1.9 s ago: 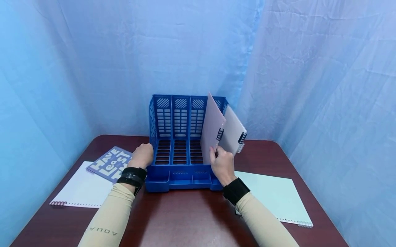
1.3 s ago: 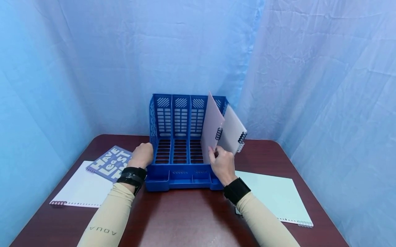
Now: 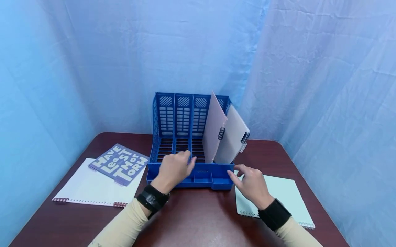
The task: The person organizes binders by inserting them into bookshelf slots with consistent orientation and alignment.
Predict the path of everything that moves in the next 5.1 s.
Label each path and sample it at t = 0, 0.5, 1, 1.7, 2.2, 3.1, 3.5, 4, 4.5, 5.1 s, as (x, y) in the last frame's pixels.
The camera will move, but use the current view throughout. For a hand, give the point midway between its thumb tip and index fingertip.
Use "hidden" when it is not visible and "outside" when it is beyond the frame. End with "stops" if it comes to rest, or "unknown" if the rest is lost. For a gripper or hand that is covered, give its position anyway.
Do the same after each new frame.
mint green notebook: (278, 196) (278, 196) (267, 195) (268, 195) (268, 194) (269, 192) (274, 190) (287, 176) (300, 162) (313, 147)
left hand: (193, 159) (231, 184) (253, 201) (259, 212) (258, 212) (262, 204) (265, 191) (259, 163) (213, 153) (164, 141)
right hand: (232, 171) (255, 189) (273, 207) (275, 215) (274, 217) (278, 213) (285, 211) (296, 198) (304, 194) (308, 187)

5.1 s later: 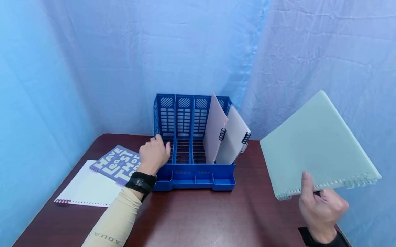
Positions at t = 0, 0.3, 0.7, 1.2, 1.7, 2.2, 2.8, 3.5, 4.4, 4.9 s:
mint green notebook: (314, 149) (317, 137) (316, 126) (292, 109) (241, 106) (216, 117) (208, 124) (208, 128) (212, 132) (212, 133)
left hand: (165, 143) (156, 152) (157, 157) stops
right hand: (310, 188) (308, 182) (296, 172) (270, 158) (230, 137) (217, 136) (210, 144) (210, 149) (217, 155) (216, 155)

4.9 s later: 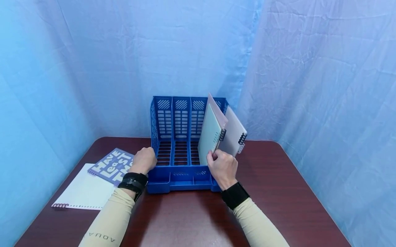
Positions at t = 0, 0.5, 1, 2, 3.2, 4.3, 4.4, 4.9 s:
small purple lettered notebook: (114, 167) (114, 167) (114, 167) (121, 168) (119, 173) (119, 181) stops
left hand: (155, 158) (154, 158) (152, 153) (114, 175) (114, 185) (119, 199) stops
right hand: (213, 156) (211, 158) (198, 166) (181, 174) (137, 184) (131, 199) stops

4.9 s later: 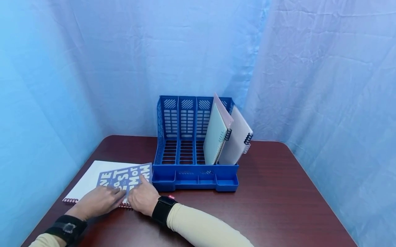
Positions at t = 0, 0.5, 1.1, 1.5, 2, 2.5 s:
small purple lettered notebook: (126, 178) (125, 178) (125, 167) (118, 142) (147, 137) (170, 122)
left hand: (127, 195) (124, 191) (117, 169) (130, 156) (148, 143) (146, 140)
right hand: (136, 197) (135, 194) (134, 179) (143, 171) (156, 157) (175, 147)

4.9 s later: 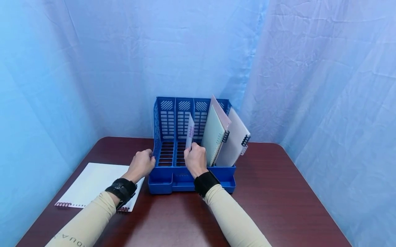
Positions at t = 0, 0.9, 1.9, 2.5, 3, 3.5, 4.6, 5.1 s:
small purple lettered notebook: (190, 133) (192, 140) stops
white notebook with red rings: (99, 184) (99, 184) (99, 184) (99, 184) (99, 184) (112, 185) (116, 191) (116, 191)
left hand: (157, 156) (156, 155) (156, 155) (143, 162) (123, 178) (104, 208) (120, 213) (119, 217)
right hand: (189, 149) (193, 153) (197, 139) (169, 157) (144, 177) (123, 204) (126, 212) (129, 216)

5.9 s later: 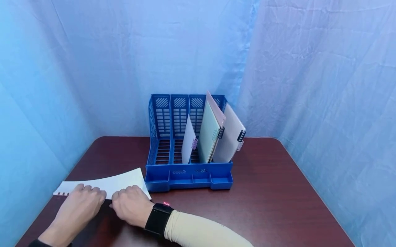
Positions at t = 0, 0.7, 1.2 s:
white notebook with red rings: (108, 186) (114, 175) hidden
left hand: (97, 198) (104, 167) unknown
right hand: (120, 202) (127, 185) unknown

